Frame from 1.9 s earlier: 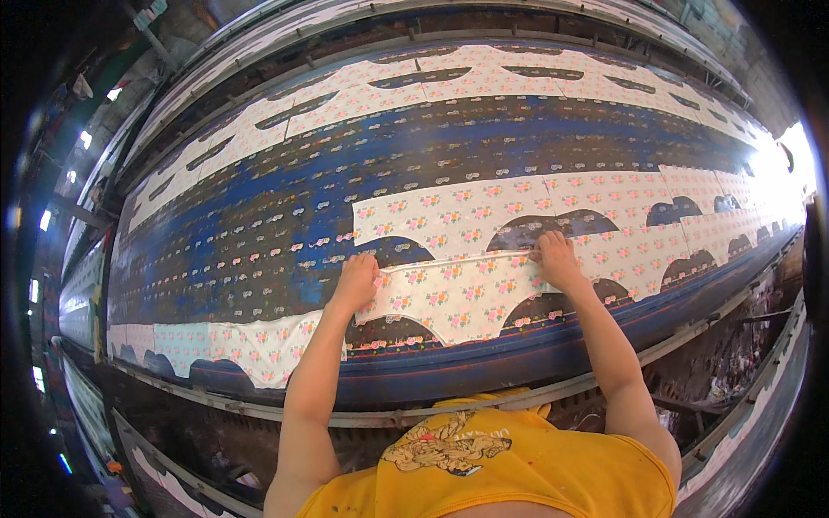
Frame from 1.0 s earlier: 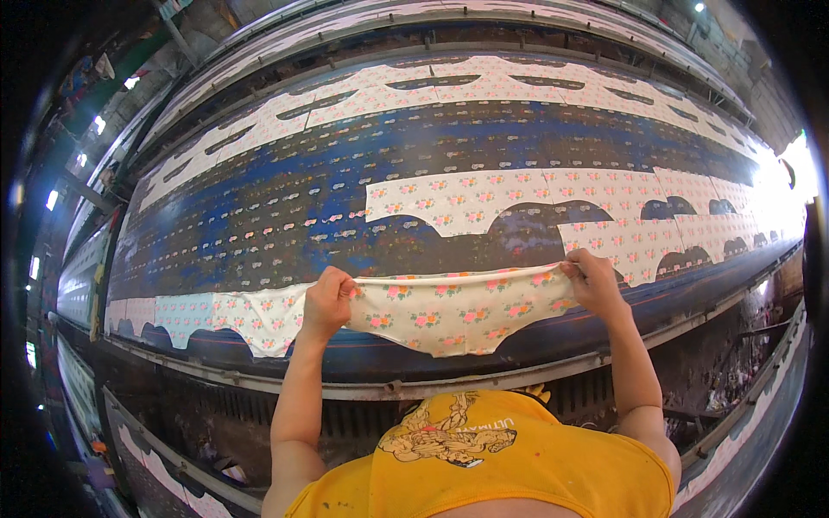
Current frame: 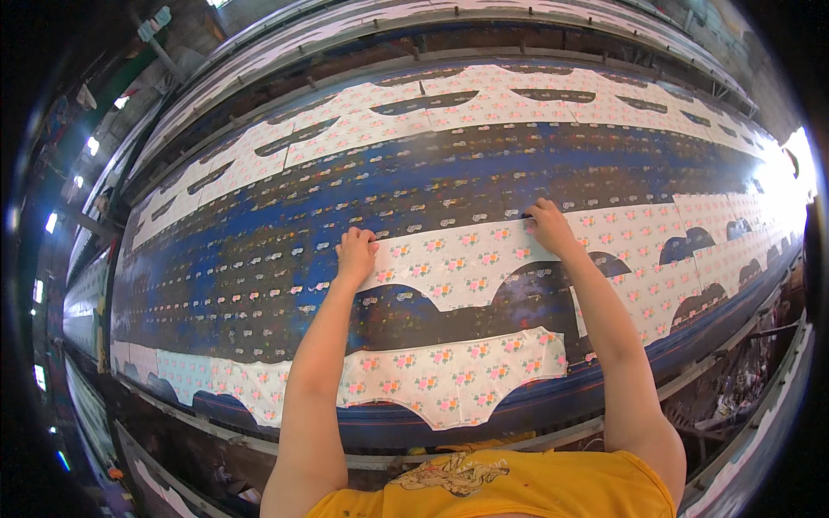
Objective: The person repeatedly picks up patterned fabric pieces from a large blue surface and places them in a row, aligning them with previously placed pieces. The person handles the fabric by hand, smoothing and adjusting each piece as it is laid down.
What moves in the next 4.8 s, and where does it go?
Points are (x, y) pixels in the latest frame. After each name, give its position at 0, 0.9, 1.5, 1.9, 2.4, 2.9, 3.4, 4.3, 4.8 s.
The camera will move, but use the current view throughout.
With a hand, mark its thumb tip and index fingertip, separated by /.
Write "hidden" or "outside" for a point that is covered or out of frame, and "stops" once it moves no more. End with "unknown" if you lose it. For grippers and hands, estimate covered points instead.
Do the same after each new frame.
white floral fabric piece: (456, 263) (486, 355) (620, 408) (646, 342) (629, 303) (627, 302) (638, 302) (635, 341) (635, 341)
left hand: (374, 248)/(372, 242) (378, 347)/(373, 345) (527, 394)/(518, 397) (578, 317)/(571, 318) (567, 278)/(558, 280) (565, 285)/(559, 281) (578, 289)/(579, 283) (563, 312)/(559, 308) (550, 221)/(549, 216)
right hand: (530, 221)/(531, 219) (595, 308)/(596, 301) (696, 361)/(701, 362) (695, 299)/(700, 297) (667, 257)/(670, 254) (667, 260)/(671, 256) (676, 266)/(678, 257) (677, 276)/(676, 270) (650, 209)/(651, 205)

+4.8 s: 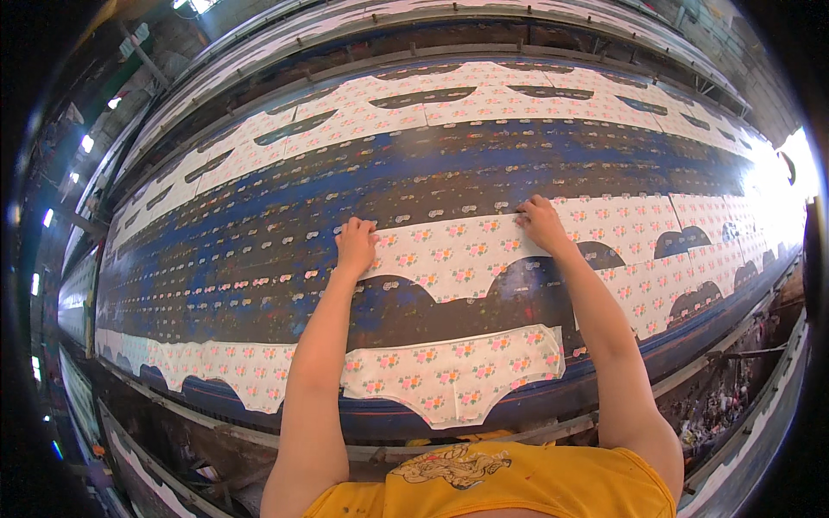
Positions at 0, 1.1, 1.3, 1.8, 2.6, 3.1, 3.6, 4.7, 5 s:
white floral fabric piece: (453, 256) (480, 377) (498, 384) (628, 325) (632, 294) (626, 295) (632, 294) (644, 327) (644, 327)
left hand: (373, 239)/(372, 234) (380, 326)/(376, 326) (416, 333)/(410, 332) (543, 312)/(539, 313) (573, 272)/(565, 272) (566, 273)/(563, 274) (571, 277)/(570, 275) (559, 262)/(555, 256) (549, 213)/(549, 205)
right hand: (519, 219)/(522, 214) (586, 341)/(593, 340) (611, 353)/(618, 353) (680, 303)/(685, 302) (665, 255)/(667, 254) (661, 257)/(664, 253) (666, 259)/(668, 255) (668, 241)/(669, 239) (649, 204)/(648, 201)

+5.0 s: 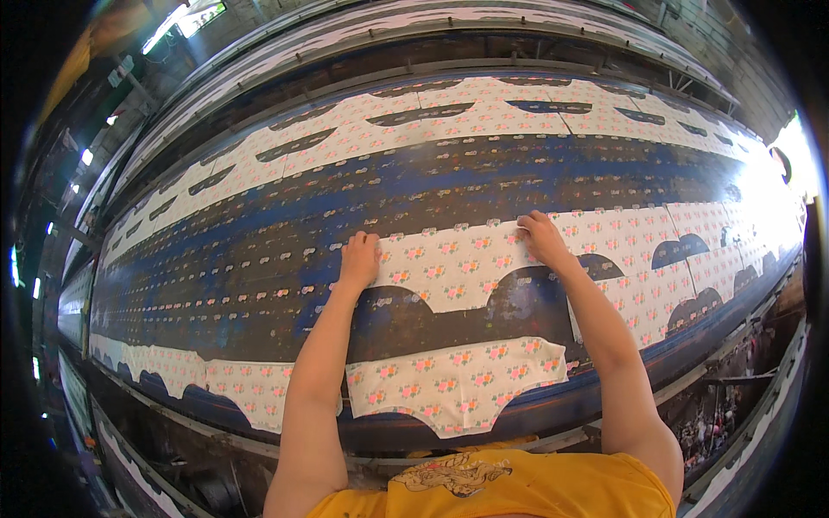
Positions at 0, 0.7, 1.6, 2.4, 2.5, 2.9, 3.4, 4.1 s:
white floral fabric piece: (453, 264) (453, 296) (558, 369) (632, 316) (623, 311) (621, 310) (619, 309) (673, 339)
left hand: (378, 253)/(376, 245) (359, 291)/(361, 288) (482, 345)/(479, 346) (576, 297)/(571, 297) (568, 290)/(563, 289) (573, 288)/(563, 284) (565, 289)/(565, 282) (627, 336)/(623, 339)
right hand: (521, 233)/(521, 228) (537, 271)/(531, 254) (652, 335)/(657, 334) (671, 278)/(675, 275) (660, 270)/(666, 266) (658, 268)/(664, 262) (656, 269)/(660, 265) (717, 298)/(717, 297)

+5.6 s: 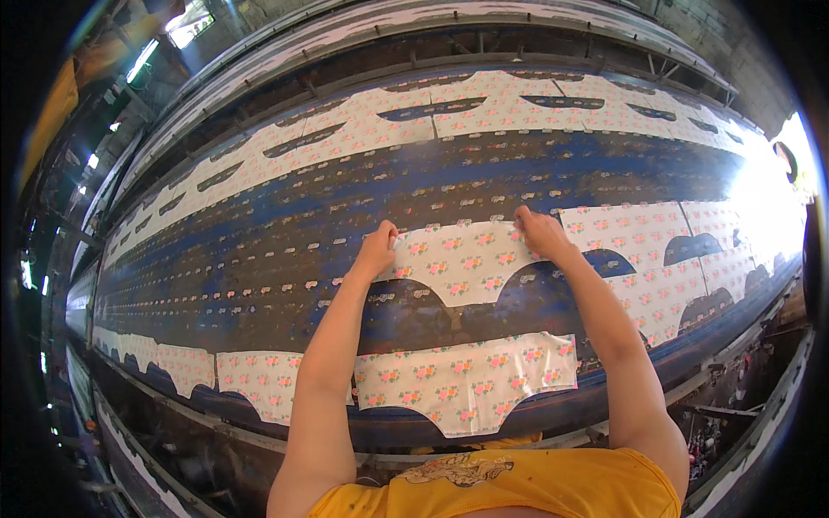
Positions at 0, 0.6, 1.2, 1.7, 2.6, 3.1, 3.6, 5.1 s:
white floral fabric piece: (461, 260) (481, 346) (622, 352) (684, 335) (638, 304) (642, 304) (638, 302) (647, 335)
left hand: (390, 243)/(392, 238) (378, 312)/(380, 312) (512, 323)/(516, 328) (612, 323)/(604, 330) (576, 282)/(565, 279) (578, 284)/(577, 279) (577, 285)/(578, 280) (568, 290)/(565, 285)
right hand: (517, 225)/(526, 225) (593, 317)/(599, 317) (680, 323)/(683, 324) (719, 304)/(719, 303) (670, 254)/(676, 253) (676, 263)/(679, 258) (671, 263)/(673, 260) (682, 259)/(683, 258)

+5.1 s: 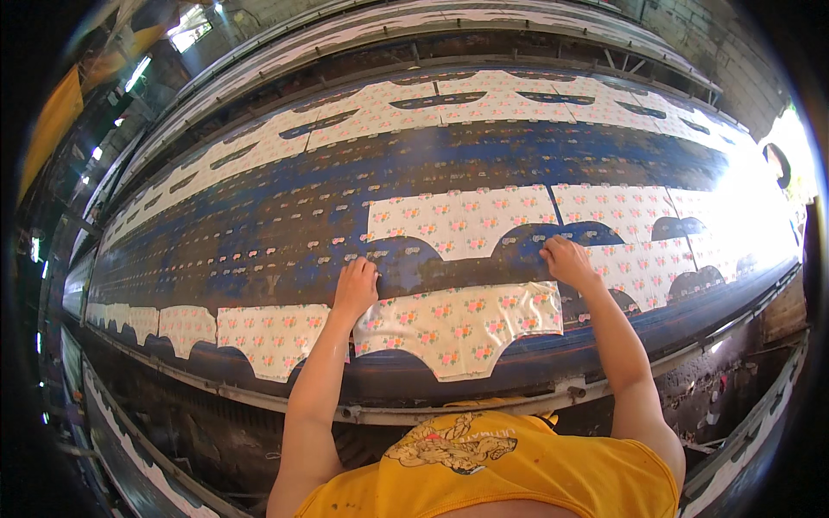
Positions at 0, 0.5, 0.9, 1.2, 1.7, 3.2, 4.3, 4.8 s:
white floral fabric piece: (462, 220) (461, 229) (460, 226) (463, 234) (507, 322) (631, 278) stops
left hand: (376, 276)/(373, 272) (396, 211)/(396, 205) (398, 213)/(398, 210) (394, 228)/(394, 225) (413, 299)/(414, 300) (568, 255)/(563, 255) stops
right hand: (543, 252)/(549, 251) (517, 197)/(519, 193) (518, 198)/(517, 194) (530, 213)/(524, 200) (597, 283)/(603, 281) (665, 246)/(667, 245) (659, 244)/(661, 240) (657, 244)/(660, 243)

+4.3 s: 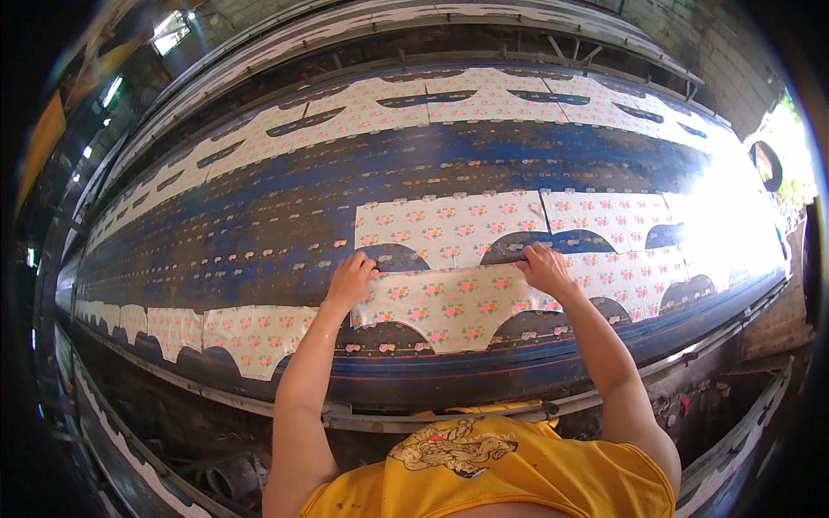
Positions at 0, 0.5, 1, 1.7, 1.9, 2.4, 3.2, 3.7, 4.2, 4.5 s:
white floral fabric piece: (453, 306) (455, 304) (456, 303) (457, 306) (456, 312) (449, 264) (451, 236) stops
left hand: (376, 272)/(371, 269) (381, 275)/(380, 272) (381, 272)/(382, 273) (383, 280)/(379, 282) (365, 283)/(361, 286) (373, 239)/(368, 239) (383, 210)/(381, 208) (378, 215)/(380, 213) (379, 214)/(379, 212) (357, 232)/(355, 232)
right hand: (520, 264)/(527, 259) (520, 264)/(525, 262) (520, 263)/(524, 260) (526, 270)/(531, 270) (545, 275)/(548, 271) (521, 222)/(526, 220) (506, 198)/(516, 197) (510, 201)/(514, 198) (512, 200)/(514, 199) (532, 219)/(533, 215)

